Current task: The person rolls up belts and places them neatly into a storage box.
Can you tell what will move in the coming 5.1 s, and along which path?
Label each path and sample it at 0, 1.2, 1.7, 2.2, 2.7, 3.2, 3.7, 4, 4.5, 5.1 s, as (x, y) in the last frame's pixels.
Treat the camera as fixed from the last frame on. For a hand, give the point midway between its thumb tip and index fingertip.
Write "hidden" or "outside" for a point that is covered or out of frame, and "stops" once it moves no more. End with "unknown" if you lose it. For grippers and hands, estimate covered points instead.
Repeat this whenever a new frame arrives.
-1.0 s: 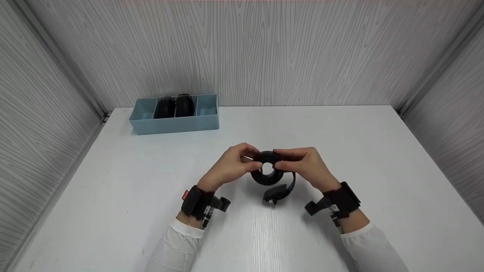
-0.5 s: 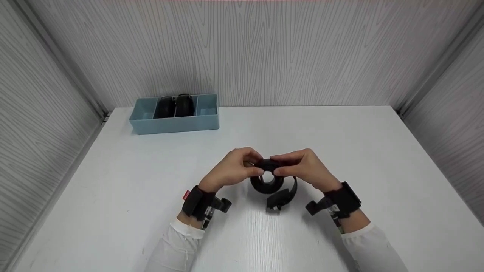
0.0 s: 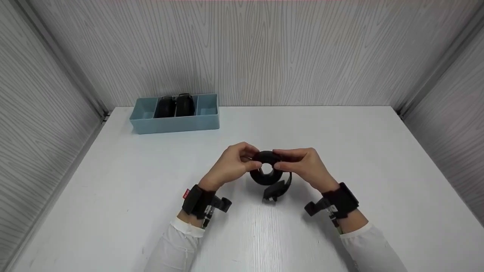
black leather belt with buckle: (268, 171) (269, 170) (272, 180) (268, 167) (269, 177) (265, 157) (265, 156) (267, 156) (265, 155) (270, 163)
left hand: (257, 155) (259, 156) (263, 164) (258, 153) (262, 161) (254, 146) (252, 144) (253, 142) (253, 141) (258, 152)
right hand: (271, 154) (271, 154) (270, 162) (271, 153) (270, 162) (272, 152) (273, 163) (264, 165) (270, 149) (273, 157)

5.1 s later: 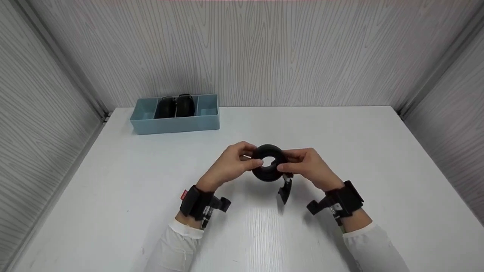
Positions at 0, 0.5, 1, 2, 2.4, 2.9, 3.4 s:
left hand: (258, 152) (257, 151) (255, 148) (261, 152) (265, 153) (267, 158) (267, 160)

